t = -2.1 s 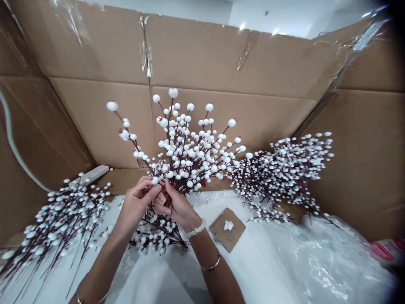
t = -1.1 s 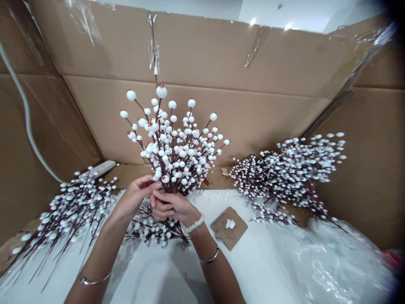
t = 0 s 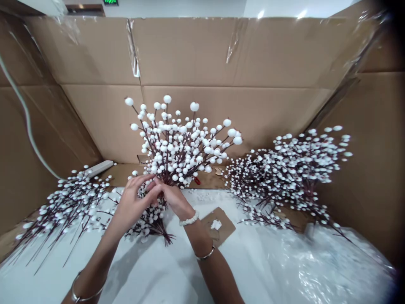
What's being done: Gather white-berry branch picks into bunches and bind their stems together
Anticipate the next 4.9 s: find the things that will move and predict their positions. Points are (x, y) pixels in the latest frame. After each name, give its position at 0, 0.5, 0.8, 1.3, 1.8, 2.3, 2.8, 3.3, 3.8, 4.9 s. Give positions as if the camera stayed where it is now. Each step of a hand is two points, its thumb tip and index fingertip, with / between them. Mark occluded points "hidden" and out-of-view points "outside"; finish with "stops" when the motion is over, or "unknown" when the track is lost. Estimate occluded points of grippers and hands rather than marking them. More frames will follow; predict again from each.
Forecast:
bunch of white-berry branch picks: (178, 148) (167, 144) (164, 144) (159, 143) (159, 143) (168, 143) (192, 146) (180, 143) (177, 144) (176, 144)
left hand: (160, 186)/(156, 177) (173, 183)/(164, 184) (179, 185)/(173, 173) (175, 185)/(174, 184) (176, 186)/(171, 187) (175, 184)/(167, 186) (156, 185)/(154, 169) (156, 182)/(152, 170) (154, 182)/(155, 175) (154, 187)/(154, 175)
right hand: (155, 176)/(154, 197) (149, 186)/(153, 188) unknown

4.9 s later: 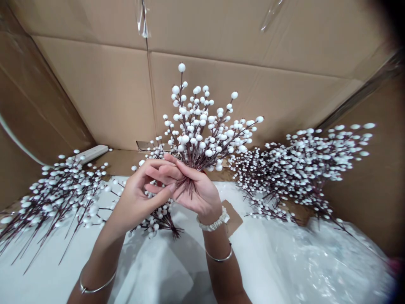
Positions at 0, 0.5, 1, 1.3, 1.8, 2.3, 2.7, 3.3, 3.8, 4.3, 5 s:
bunch of white-berry branch picks: (202, 130) (202, 130) (204, 130) (204, 131) (205, 131) (206, 131) (209, 131) (212, 130) stops
left hand: (175, 183)/(173, 169) (175, 191)/(173, 171) (177, 196)/(175, 170) (178, 196)/(173, 168) (179, 190)/(173, 171) (181, 189)/(174, 171) (179, 189)/(172, 172) (184, 189)/(174, 169) stops

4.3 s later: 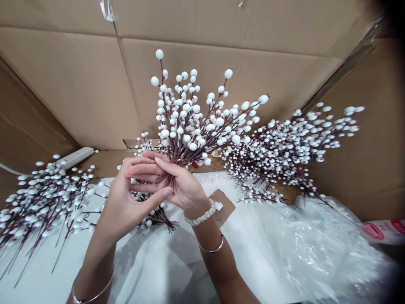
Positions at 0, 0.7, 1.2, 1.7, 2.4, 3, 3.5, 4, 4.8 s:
bunch of white-berry branch picks: (192, 120) (193, 120) (196, 124) (194, 125) (180, 127) (161, 131) (164, 131) (170, 131) (171, 144)
left hand: (168, 186)/(156, 164) (168, 185)/(156, 160) (170, 185)/(157, 163) (166, 190)/(158, 160) (165, 203)/(155, 167) (154, 208)/(158, 180) (156, 203)/(157, 176) (159, 199)/(161, 172) (158, 195)/(158, 170)
right hand: (156, 162)/(144, 155) (156, 162)/(145, 155) (156, 161)/(145, 156) (157, 161)/(144, 158) (155, 165)/(136, 165) (156, 168)/(130, 167) (156, 168)/(132, 167) (158, 167)/(135, 161) (157, 158)/(143, 162)

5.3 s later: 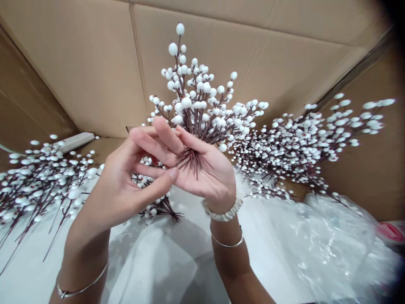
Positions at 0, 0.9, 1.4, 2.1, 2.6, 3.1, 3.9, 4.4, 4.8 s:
bunch of white-berry branch picks: (200, 105) (203, 104) (223, 99) (252, 94) (228, 100) (226, 100) (230, 104) (227, 102) (226, 100)
left hand: (174, 172)/(176, 136) (177, 164)/(175, 139) (195, 179)/(182, 135) (213, 175)/(217, 148) (190, 177)/(187, 140) (198, 191)/(194, 153) (193, 176)/(190, 145) (188, 173)/(189, 149) (190, 179)/(191, 147)
right hand: (175, 130)/(170, 123) (174, 133)/(149, 125) (205, 143)/(201, 145) (216, 127)/(215, 122) (187, 135)/(175, 117) (193, 141)/(181, 130) (191, 138)/(171, 123) (188, 138)/(168, 124) (189, 139)/(165, 123)

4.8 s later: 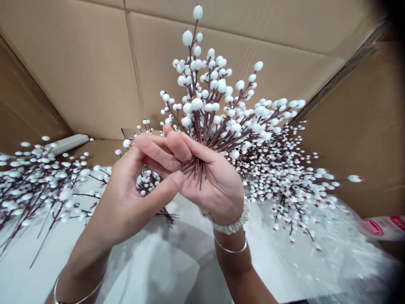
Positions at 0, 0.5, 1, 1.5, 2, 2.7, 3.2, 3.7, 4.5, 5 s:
bunch of white-berry branch picks: (214, 103) (208, 100) (202, 102) (203, 113) (202, 117) (202, 125) stops
left hand: (180, 177)/(182, 147) (179, 162)/(174, 161) (182, 174)/(177, 162) (180, 163)/(173, 156) (179, 166)/(173, 154) (181, 165)/(171, 148) (175, 165)/(173, 149) (176, 175)/(175, 149) (181, 173)/(174, 148) (182, 172)/(169, 148)
right hand: (181, 140)/(157, 124) (173, 145)/(148, 127) (172, 144)/(149, 133) (169, 145)/(146, 129) (168, 142)/(145, 128) (170, 141)/(143, 124) (173, 142)/(146, 123) (172, 140)/(141, 124) (171, 140)/(142, 124) (168, 142)/(140, 123)

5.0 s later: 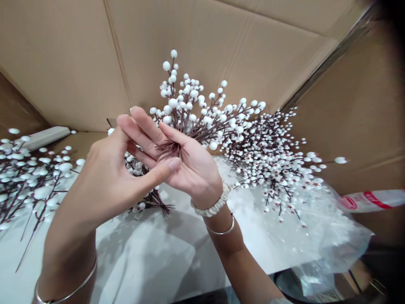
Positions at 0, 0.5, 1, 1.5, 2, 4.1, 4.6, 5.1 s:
bunch of white-berry branch picks: (195, 110) (195, 110) (195, 109) (194, 99) (143, 47) (318, 58) (306, 49) (239, 55)
left hand: (174, 161)/(159, 136) (170, 154)/(156, 145) (177, 166)/(159, 137) (152, 146)/(151, 132) (146, 144)/(138, 137) unknown
right hand: (157, 129)/(121, 106) (154, 129)/(116, 108) (156, 128)/(133, 115) (151, 128)/(136, 120) (119, 146)/(122, 159) (217, 93)/(197, 94) (209, 99)/(195, 107) (187, 110)/(177, 119)

